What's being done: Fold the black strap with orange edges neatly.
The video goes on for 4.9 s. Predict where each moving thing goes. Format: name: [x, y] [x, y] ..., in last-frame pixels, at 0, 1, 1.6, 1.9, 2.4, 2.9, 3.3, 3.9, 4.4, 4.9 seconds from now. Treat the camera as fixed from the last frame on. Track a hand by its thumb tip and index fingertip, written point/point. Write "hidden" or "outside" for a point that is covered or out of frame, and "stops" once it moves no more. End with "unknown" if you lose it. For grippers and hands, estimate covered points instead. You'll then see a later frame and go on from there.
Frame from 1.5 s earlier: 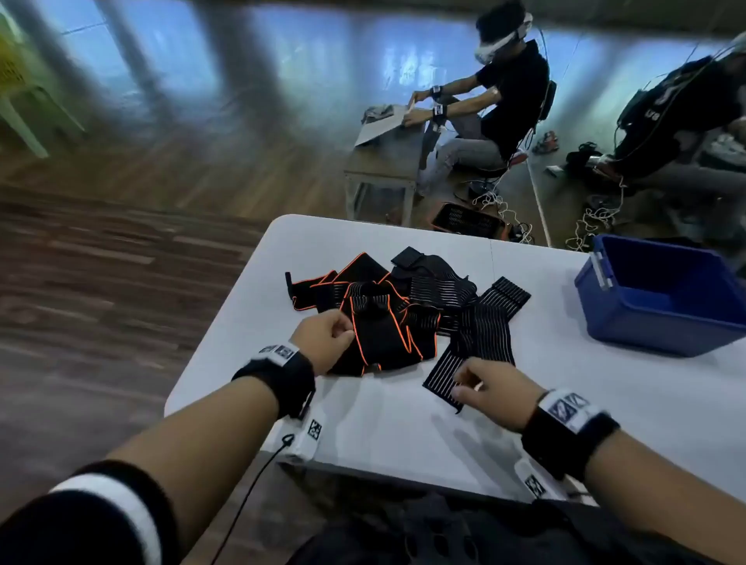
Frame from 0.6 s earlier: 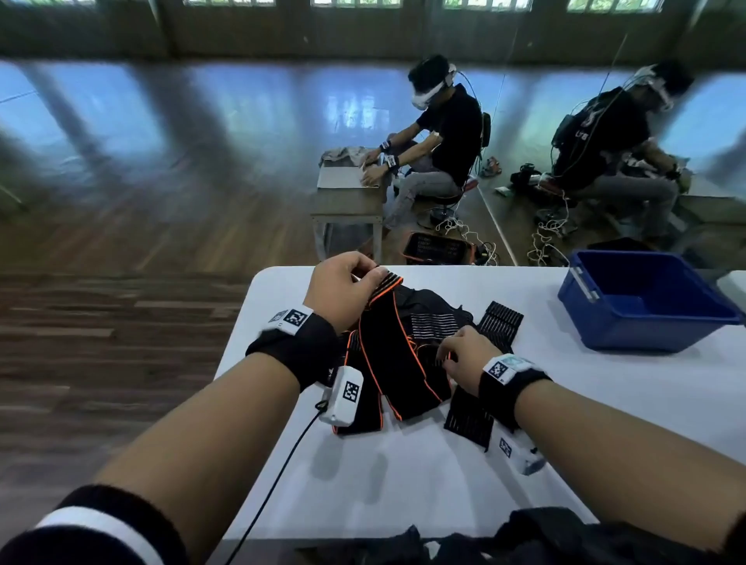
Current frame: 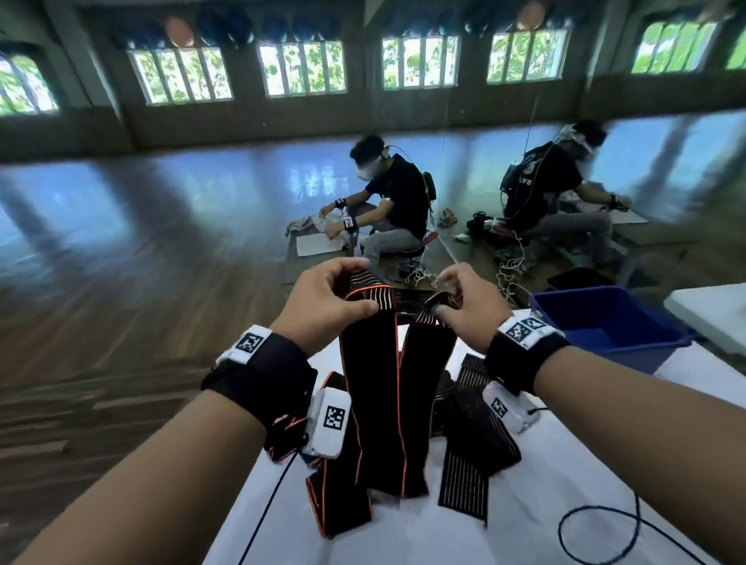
black strap with orange edges: [393, 390] [648, 296] [686, 302] [658, 309] [632, 307] [590, 342] [570, 424] [546, 437] [539, 430] [554, 425]
left hand: [375, 308]/[372, 271] [657, 202]/[654, 173] [639, 223]/[646, 222] [619, 224]/[632, 218] [604, 253]/[619, 243] [556, 321]/[564, 275] [526, 372]/[532, 343] [504, 387]/[509, 372] [499, 381]/[508, 364] [548, 484]/[558, 452]
right hand: [440, 310]/[440, 285] [628, 202]/[624, 172] [681, 205]/[676, 186] [664, 236]/[672, 237] [635, 262]/[652, 246] [604, 380]/[598, 357] [626, 503]/[593, 447] [609, 498]/[607, 479] [600, 488]/[597, 473] [607, 500]/[594, 475]

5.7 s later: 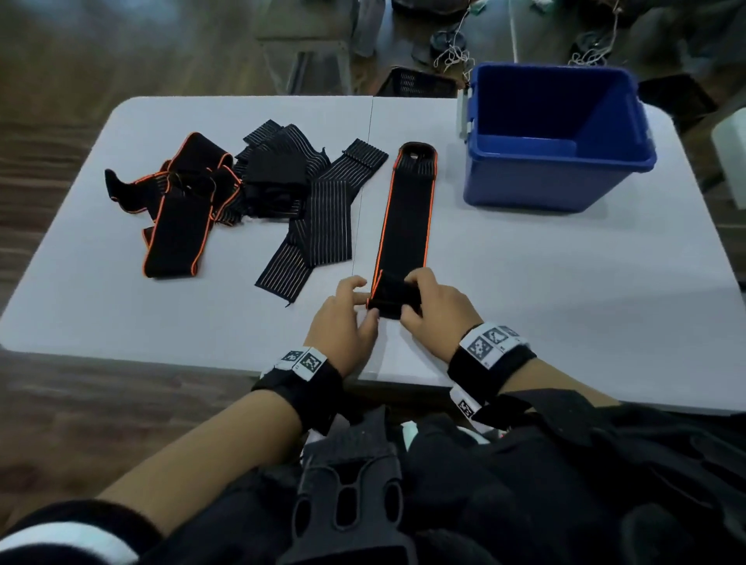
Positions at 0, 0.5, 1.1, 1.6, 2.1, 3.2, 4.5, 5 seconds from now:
black strap with orange edges: [406, 230] [402, 250] [394, 251] [395, 252] [396, 241] [395, 264] [411, 264] [424, 254]
left hand: [376, 314]/[365, 285] [375, 310]/[370, 320] [377, 316]/[380, 311] [386, 346]/[382, 317] [381, 302]/[380, 293] [388, 307]/[382, 307] [388, 282]/[378, 269] [405, 266]/[398, 256]
right hand: [405, 305]/[408, 282] [411, 308]/[411, 287] [409, 309]/[408, 289] [409, 343]/[408, 313] [411, 292]/[417, 299] [400, 299]/[411, 290] [420, 295]/[429, 303] [443, 274]/[453, 264]

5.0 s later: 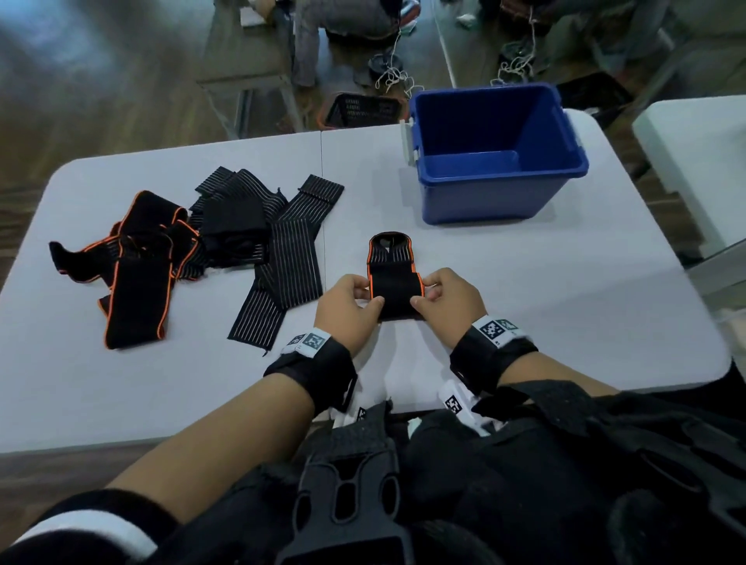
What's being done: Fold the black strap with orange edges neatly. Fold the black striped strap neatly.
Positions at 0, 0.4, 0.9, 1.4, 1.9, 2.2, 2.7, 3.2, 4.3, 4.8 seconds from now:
black strap with orange edges: [394, 280] [449, 278] [436, 270] stops
black striped strap: [291, 261] [291, 261] [291, 261] [291, 261] [284, 276] [279, 278] [263, 176] [229, 43] [217, 59] [258, 110]
left hand: [377, 295]/[369, 285] [435, 300]/[422, 282] [318, 312]/[312, 296] [251, 347]/[261, 332] [227, 343]/[239, 342] [205, 335]/[222, 327] [156, 137]/[151, 122] outside outside outside
right hand: [416, 297]/[424, 286] [478, 301]/[481, 283] [404, 278]/[399, 268] [321, 301]/[315, 298] [283, 270]/[297, 256] [290, 270]/[287, 257] [271, 99]/[254, 41] outside outside outside

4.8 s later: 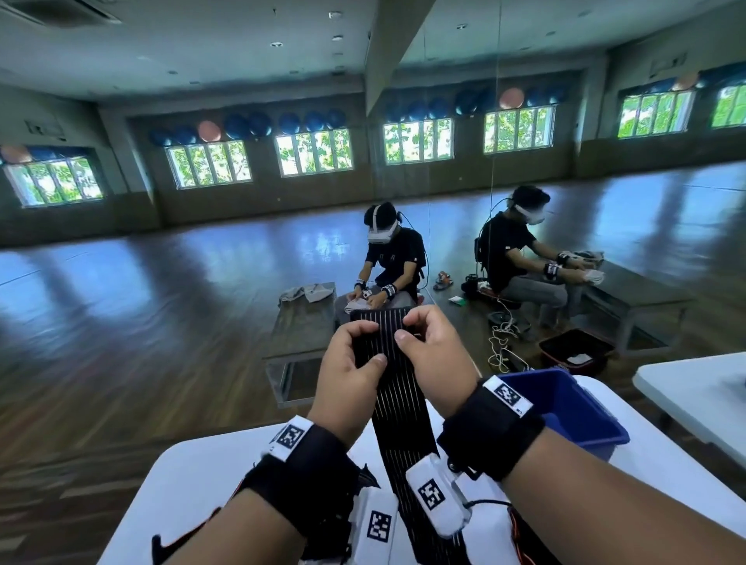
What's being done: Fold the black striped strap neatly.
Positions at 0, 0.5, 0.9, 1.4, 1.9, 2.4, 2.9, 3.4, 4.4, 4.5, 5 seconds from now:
black striped strap: [403, 425] [400, 440] [424, 542] outside outside outside outside outside outside stops
left hand: [379, 359]/[378, 329] [382, 376]/[385, 347] [391, 419]/[393, 400] [401, 448]/[406, 433] [421, 542]/[425, 515] outside outside outside outside outside outside
right hand: [397, 332]/[399, 323] [420, 555]/[409, 524] outside outside outside outside outside outside outside outside outside

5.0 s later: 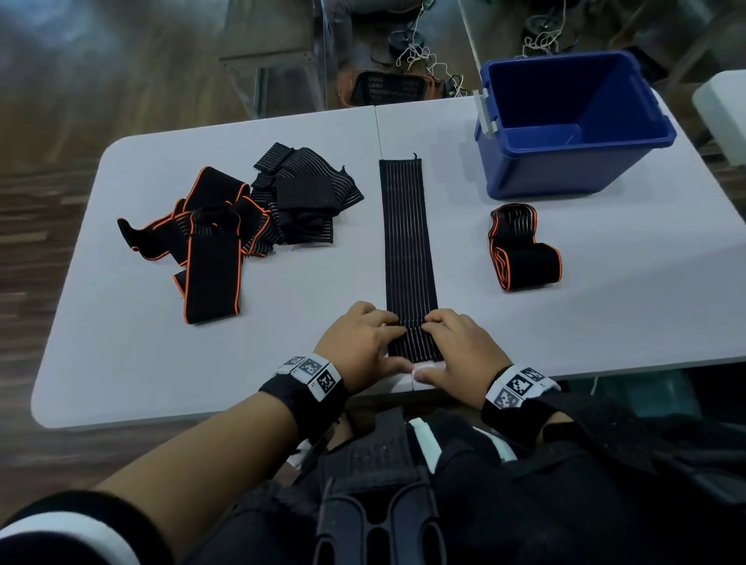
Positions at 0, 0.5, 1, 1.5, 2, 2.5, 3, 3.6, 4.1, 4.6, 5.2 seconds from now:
black striped strap: [409, 261] [409, 254] [409, 247] [410, 253] [411, 253] [414, 264] [405, 277] [405, 271] [409, 295] [408, 293] [409, 309]
left hand: [413, 366]/[399, 336] [401, 334]/[398, 322] [390, 310]/[385, 298] [394, 307]/[383, 294] [397, 332]/[391, 291] [389, 302]/[385, 315] [384, 312]/[384, 298] [390, 314]/[387, 298] [386, 301]/[379, 308] [394, 327]/[389, 286] [392, 306]/[376, 293]
right hand: [414, 370]/[421, 323] [431, 333]/[426, 322] [429, 297]/[438, 290] [428, 304]/[436, 281] [429, 327]/[433, 286] [430, 295]/[446, 326] [428, 318]/[439, 286] [433, 316]/[431, 293] [429, 298]/[439, 303] [432, 324]/[430, 284] [429, 299]/[439, 302]

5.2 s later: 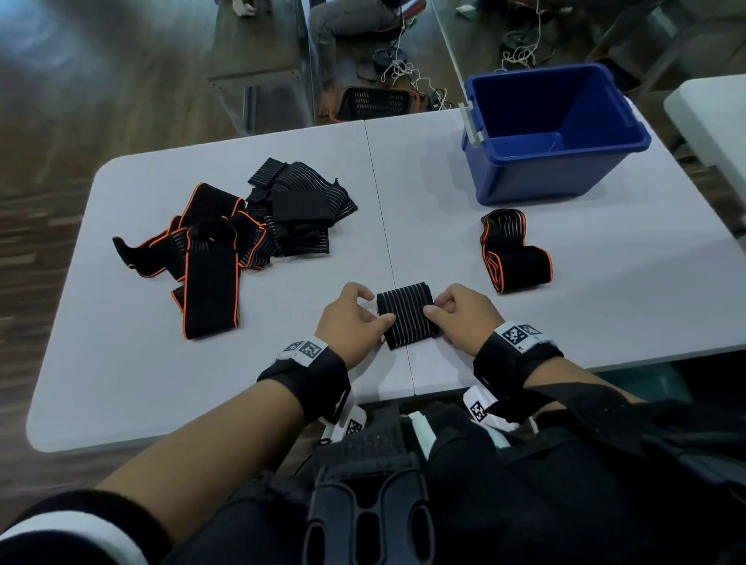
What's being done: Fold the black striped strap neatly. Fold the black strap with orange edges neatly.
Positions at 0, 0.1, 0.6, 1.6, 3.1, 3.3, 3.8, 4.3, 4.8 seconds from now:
black strap with orange edges: [514, 255] [514, 255] [509, 253] [549, 234] stops
black striped strap: [407, 315] [408, 314] [447, 305] [487, 261] stops
black strap with orange edges: hidden hidden hidden hidden [212, 288] [219, 282] [158, 215] [178, 132] [355, 119]
left hand: [390, 312]/[374, 301] [390, 311]/[376, 302] [439, 313]/[431, 278] [427, 269]/[401, 255] [196, 262]/[183, 247] [209, 257]/[207, 243] [124, 168]/[100, 147] outside outside
right hand: [425, 304]/[436, 307] [426, 309]/[437, 305] [516, 283]/[520, 254] [495, 241]/[493, 219] [254, 245]/[260, 243] [249, 231]/[253, 232] [163, 93]/[165, 96] outside outside

